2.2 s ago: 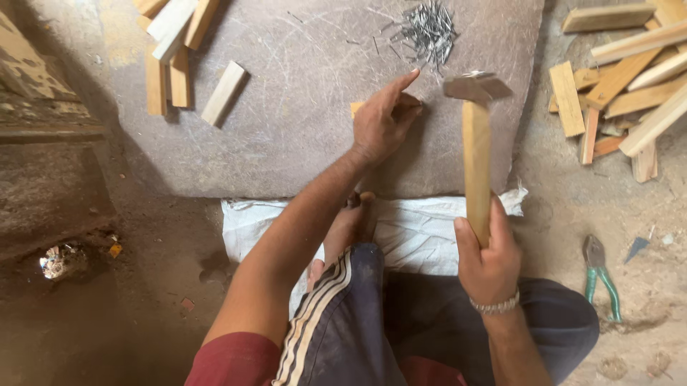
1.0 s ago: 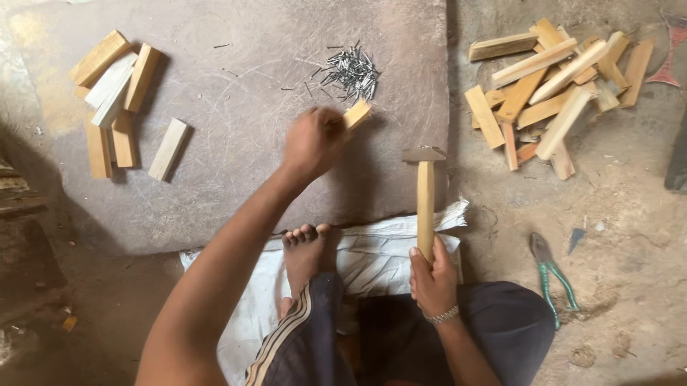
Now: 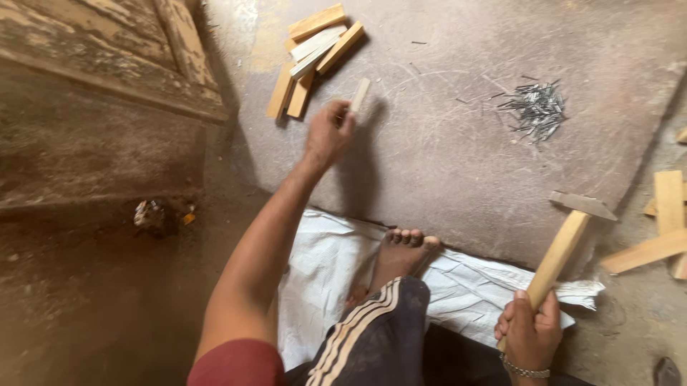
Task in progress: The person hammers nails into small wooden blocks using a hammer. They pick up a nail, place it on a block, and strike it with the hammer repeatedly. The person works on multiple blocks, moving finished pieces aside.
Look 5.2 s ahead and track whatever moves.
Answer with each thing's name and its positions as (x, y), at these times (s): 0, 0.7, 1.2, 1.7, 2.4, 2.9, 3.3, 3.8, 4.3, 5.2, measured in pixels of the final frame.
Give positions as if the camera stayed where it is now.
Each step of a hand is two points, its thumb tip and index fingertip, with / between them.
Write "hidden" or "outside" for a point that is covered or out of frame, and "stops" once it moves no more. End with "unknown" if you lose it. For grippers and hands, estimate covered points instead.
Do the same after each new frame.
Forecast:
wooden-handled hammer: (554, 263) (540, 261) (538, 261) (536, 261) (539, 263) (540, 263) (525, 253) (520, 247) (519, 245) (506, 226)
pale wooden block: (356, 103) (470, 182) (467, 183) (467, 183) (467, 183) (467, 183) (467, 183) (455, 179) (453, 177) (452, 174)
left hand: (356, 118)/(354, 113) (461, 163)/(459, 166) (487, 135)/(483, 135) (477, 137)/(471, 140) (446, 123)/(448, 128) (470, 121)/(472, 115) (459, 166)/(460, 169) (481, 183)/(487, 180) (482, 175)/(490, 171) (484, 180)/(488, 136)
right hand: (520, 292)/(521, 292) (509, 290)/(509, 288) (507, 290)/(506, 289) (506, 291)/(506, 291) (509, 293)/(509, 293) (510, 294)/(512, 286) (499, 289)/(523, 273) (497, 285)/(511, 266) (495, 282)/(510, 262) (491, 273)/(523, 254)

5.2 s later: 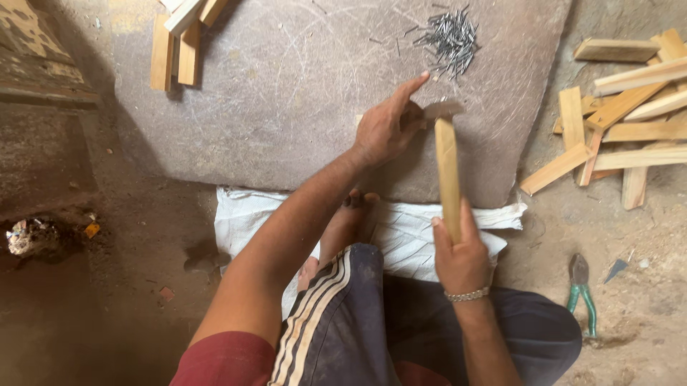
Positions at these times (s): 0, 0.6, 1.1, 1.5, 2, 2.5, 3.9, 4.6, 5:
wooden-handled hammer: (448, 172) (462, 191) (473, 205) (476, 201) (472, 200) (467, 195) (491, 172) (461, 173) (475, 197)
pale wooden block: (391, 121) (397, 122) (389, 124) (408, 122) (410, 119) (410, 119) (397, 109) (399, 113) (403, 111)
left hand: (424, 124)/(424, 73) (411, 131)/(425, 79) (367, 119)/(343, 107) (405, 124)/(398, 111) (453, 71)/(446, 70) (406, 80)/(419, 72) (429, 116)/(430, 75) (411, 116)/(417, 68) (384, 120)/(392, 104)
right hand: (436, 221)/(465, 198) (445, 238)/(468, 214) (453, 243)/(470, 225) (455, 242)/(467, 222) (450, 240)/(465, 219) (448, 237)/(470, 215) (464, 232)/(497, 205) (443, 216)/(469, 196) (454, 243)/(461, 235)

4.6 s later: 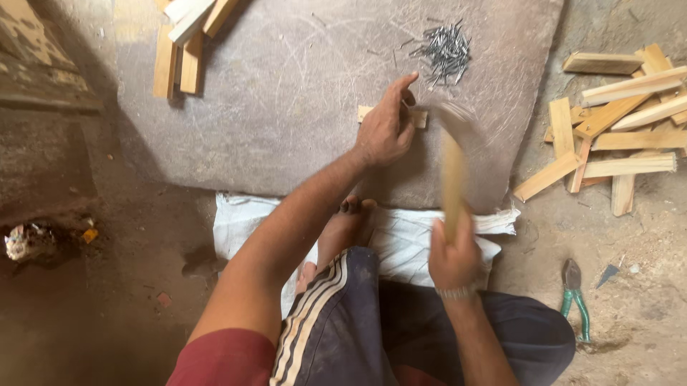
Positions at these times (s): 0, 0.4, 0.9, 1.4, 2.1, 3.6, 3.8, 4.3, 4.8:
wooden-handled hammer: (453, 177) (467, 200) (315, 239) (465, 208) (473, 209) (463, 212) (462, 211) (458, 188) (462, 209)
pale wooden block: (392, 117) (398, 115) hidden hidden hidden (672, 144) stops
orange-brown wooden block: (220, 14) (220, 14) outside outside (378, 123) (397, 127) stops
left hand: (404, 120)/(410, 73) (377, 125)/(385, 108) (331, 194)/(319, 152) (230, 0)/outside (366, 136)/(372, 124) (436, 70)/(431, 72) (434, 66)/(430, 70) (401, 78)/(407, 71) (404, 102)/(405, 97)
right hand: (436, 219)/(461, 199) (447, 246)/(453, 238) (434, 224)/(428, 233) (438, 237)/(430, 231) (446, 243)/(438, 237) (451, 242)/(435, 225) (450, 242)/(435, 225) (433, 230)/(441, 222) (439, 246)/(443, 234)

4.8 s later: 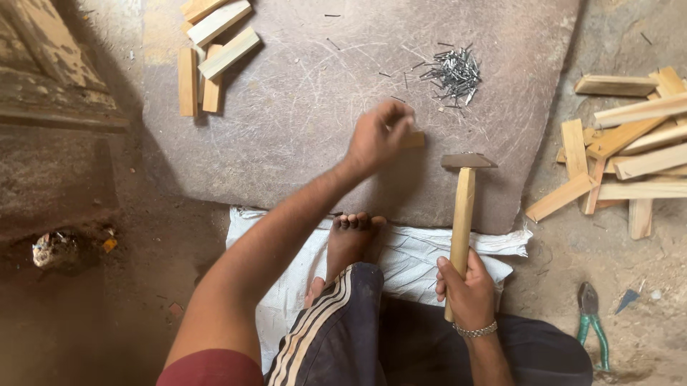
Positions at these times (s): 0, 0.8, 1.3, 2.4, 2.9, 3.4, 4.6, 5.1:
wooden-handled hammer: (462, 223) (457, 223) (464, 187) (454, 230) (470, 229) (469, 227) (454, 217) (454, 220)
orange-brown wooden block: (397, 140) (387, 141) (383, 138) (377, 139) (397, 144) (410, 149) (393, 143) (391, 140)
left hand: (408, 121)/(409, 117) (417, 134)/(415, 127) (414, 138)/(412, 105) (403, 141)/(405, 124) (382, 139)/(376, 131) (412, 150)/(409, 137) (418, 136)/(422, 128) (418, 132)/(418, 129)
right hand: (438, 258)/(443, 247) (439, 256)/(439, 239) (440, 244)/(472, 216) (437, 270)/(464, 243) (445, 266)/(476, 240) (444, 265)/(477, 240) (434, 257)/(465, 230) (432, 260)/(462, 235)

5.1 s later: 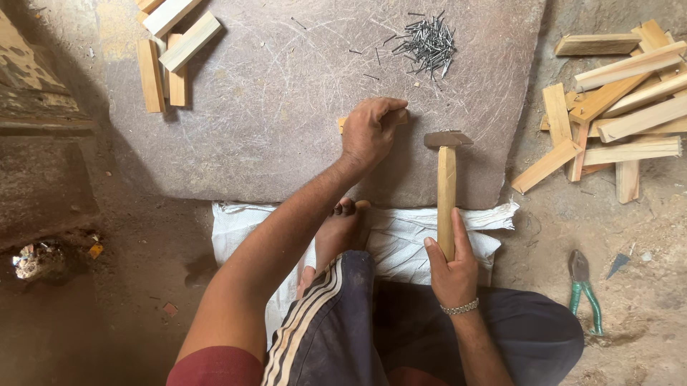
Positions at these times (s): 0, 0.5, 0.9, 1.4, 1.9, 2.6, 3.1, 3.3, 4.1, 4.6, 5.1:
wooden-handled hammer: (445, 197) (446, 187) (436, 161) (440, 162) (457, 203) (469, 193) (458, 193) stops
orange-brown wooden block: (372, 122) (368, 121) (364, 120) (362, 119) (421, 93) (630, 103) stops
pale greenish wooden block: (190, 42) (190, 42) (190, 42) (190, 42) (190, 42) (199, 22) (382, 102) (400, 113) (389, 117) stops
left hand: (401, 110)/(401, 106) (404, 116)/(401, 91) (402, 116)/(394, 79) (383, 119)/(379, 79) (429, 110)/(407, 111) (198, 23)/(196, 14) (373, 107)/(383, 104) (395, 114)/(401, 113) (349, 55)/(348, 56) (373, 68)/(369, 60) (412, 121)/(417, 118)
right hand: (426, 241)/(456, 211) (429, 238)/(455, 207) (427, 217)/(452, 181) (424, 212)/(452, 178) (435, 247)/(466, 217) (442, 231)/(475, 203) (435, 233)/(467, 203) stops

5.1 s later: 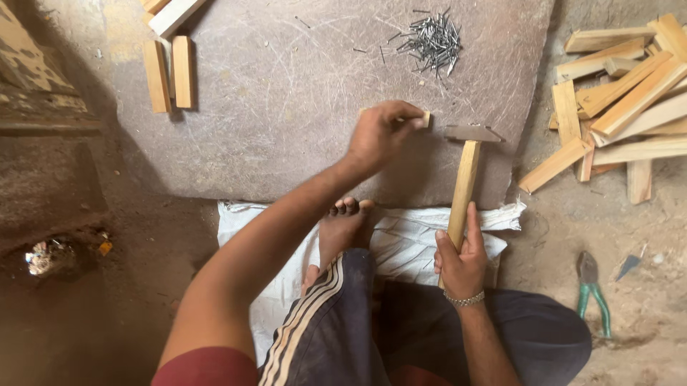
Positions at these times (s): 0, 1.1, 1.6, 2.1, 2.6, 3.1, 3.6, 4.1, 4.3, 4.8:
wooden-handled hammer: (463, 193) (464, 191) (466, 180) (474, 177) (475, 207) (478, 200) (471, 199) (471, 196) (456, 180) (471, 204)
pale greenish wooden block: (396, 118) (394, 118) (394, 119) (396, 122) (388, 130) (393, 141) (409, 128) (409, 128) (402, 129) (395, 131)
left hand: (418, 124)/(423, 120) (425, 117)/(431, 112) (425, 126)/(424, 78) (411, 135)/(420, 74) (402, 116)/(394, 105) (395, 139)/(397, 129) (439, 71)/(426, 77) (409, 110)/(407, 116) (420, 132)/(421, 112) (426, 118)/(425, 111)
right hand: (440, 235)/(470, 205) (439, 234)/(473, 205) (442, 227)/(475, 200) (447, 225)/(476, 202) (454, 247)/(483, 220) (452, 242)/(484, 216) (445, 237)/(480, 211) (445, 236)/(479, 211) (436, 224)/(469, 194) (446, 246)/(480, 216)

